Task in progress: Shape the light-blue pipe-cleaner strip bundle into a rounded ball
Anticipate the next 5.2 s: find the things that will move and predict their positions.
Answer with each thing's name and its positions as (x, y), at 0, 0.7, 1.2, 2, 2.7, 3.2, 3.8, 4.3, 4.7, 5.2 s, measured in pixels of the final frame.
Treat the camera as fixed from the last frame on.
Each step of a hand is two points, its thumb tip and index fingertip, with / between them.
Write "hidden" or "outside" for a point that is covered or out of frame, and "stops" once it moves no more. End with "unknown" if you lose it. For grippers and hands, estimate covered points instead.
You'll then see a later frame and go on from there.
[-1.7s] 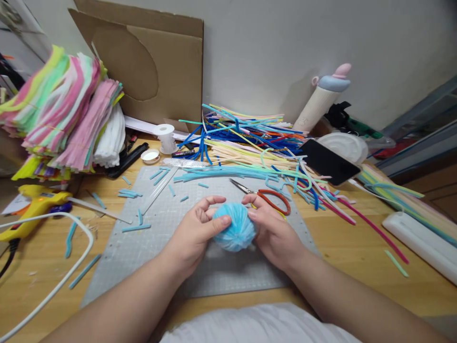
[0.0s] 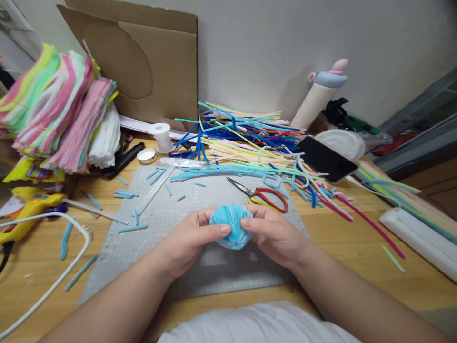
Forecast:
light-blue pipe-cleaner ball: (231, 226) (236, 218) (238, 221) (239, 226) (234, 221) (234, 220) (217, 228) (229, 239) stops
left hand: (235, 228)/(239, 229) (233, 222)/(231, 219) (249, 235)/(241, 236) (241, 224)/(239, 231) (243, 230)/(236, 234) (238, 219)/(233, 230) (209, 200)/(208, 194) (250, 212)/(242, 186) (260, 222)/(253, 190) unknown
right hand: (240, 222)/(233, 226) (240, 219)/(235, 192) (242, 207)/(233, 198) (243, 212)/(232, 203) (236, 210)/(228, 199) (244, 204)/(230, 195) (258, 189)/(248, 189) (262, 189)/(256, 189) (268, 186)/(261, 186) (266, 187)/(258, 186)

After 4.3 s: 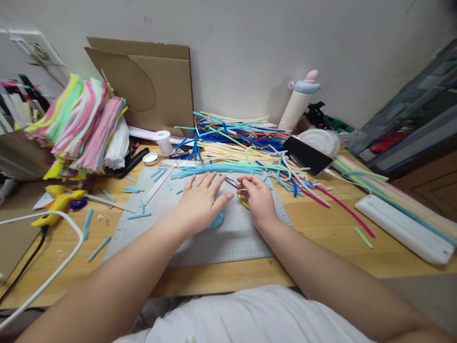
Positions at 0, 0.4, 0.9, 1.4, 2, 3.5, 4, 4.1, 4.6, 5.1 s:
light-blue pipe-cleaner ball: (216, 219) (215, 219) (213, 219) (212, 219) (206, 210) (214, 203) (222, 198) (212, 191) (218, 202) (215, 207)
left hand: (232, 196)/(228, 178) (242, 206)/(238, 181) unknown
right hand: (243, 179)/(239, 180) (248, 177)/(244, 178) (247, 178)/(242, 178) (245, 178)/(241, 179) (221, 217)/(209, 195) (217, 199)/(216, 192) (230, 207)/(227, 198) (228, 210)/(224, 194) (226, 191)/(218, 189) (223, 201)/(219, 199)

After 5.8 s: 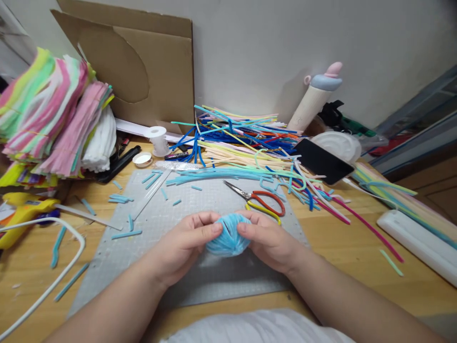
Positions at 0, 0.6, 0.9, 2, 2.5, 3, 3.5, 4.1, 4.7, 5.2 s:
light-blue pipe-cleaner ball: (228, 235) (227, 238) (228, 237) (232, 224) (235, 223) (229, 226) (232, 248) (226, 243) (224, 226) (232, 227)
left hand: (224, 223)/(227, 230) (233, 238)/(222, 242) (228, 233)/(220, 237) (229, 230)/(231, 231) (233, 228)/(231, 227) (232, 232)/(229, 239) (225, 227)/(228, 215) (211, 224)/(215, 226) (223, 216)/(226, 224) (233, 231)/(230, 230)
right hand: (239, 224)/(230, 229) (236, 235)/(236, 241) (242, 220)/(239, 235) (237, 222)/(231, 195) (236, 217)/(238, 198) (238, 212)/(222, 202) (235, 207)/(213, 239) (228, 236)/(220, 206) (222, 250)/(217, 206) (231, 227)/(227, 199)

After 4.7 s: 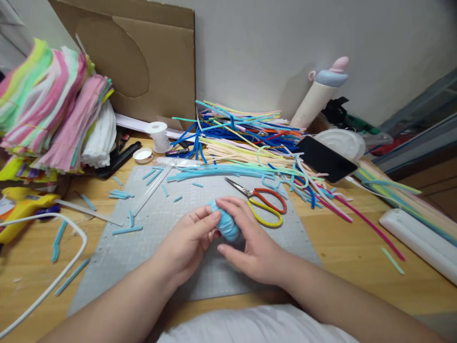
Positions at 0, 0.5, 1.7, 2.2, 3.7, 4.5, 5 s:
light-blue pipe-cleaner ball: (226, 222) (233, 223) (226, 235) (227, 237) (227, 225) stops
left hand: (225, 213)/(227, 220) (235, 227)/(231, 226) (234, 237)/(221, 240) (233, 227)/(223, 234) (243, 247)/(241, 200) (222, 211)/(232, 207) (219, 208)/(228, 208)
right hand: (223, 247)/(219, 202) (232, 223)/(228, 195) (232, 243)/(230, 236) (232, 234)/(230, 234) (231, 237)/(225, 230) (222, 234)/(224, 239) (219, 236)/(221, 240)

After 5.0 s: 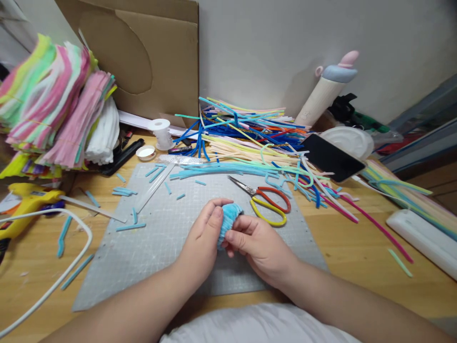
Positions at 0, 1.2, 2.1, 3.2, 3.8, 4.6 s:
light-blue pipe-cleaner ball: (228, 223) (234, 206) (223, 219) (226, 233) (224, 232) (225, 227)
left hand: (223, 206)/(232, 207) (230, 213)/(235, 196) (240, 219)/(252, 208) (203, 190)/(220, 193) (206, 190)/(217, 195) (233, 215)/(242, 206)
right hand: (223, 234)/(225, 238) (233, 224)/(227, 225) (233, 228)/(221, 230) (225, 266)/(217, 245) (222, 267)/(219, 255) (236, 247)/(219, 237)

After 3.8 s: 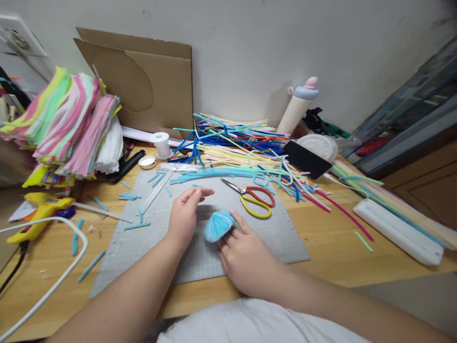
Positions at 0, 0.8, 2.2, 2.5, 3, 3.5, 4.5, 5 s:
light-blue pipe-cleaner ball: (219, 226) (219, 218) (219, 215) (217, 213) (222, 208) (219, 203) (224, 208) (231, 216)
left hand: (202, 189)/(212, 193) (225, 207)/(232, 201) (215, 199)/(228, 194) (228, 216)/(220, 191) (230, 221)/(229, 217) (227, 219)/(226, 218) (229, 212)/(224, 216) (242, 226)/(234, 227)
right hand: (218, 254)/(216, 246) (229, 235)/(215, 228) (217, 214)/(222, 224) (225, 206)/(221, 209) (229, 204)/(230, 204) (223, 217)/(219, 214) (231, 201)/(220, 187) (237, 192)/(221, 200)

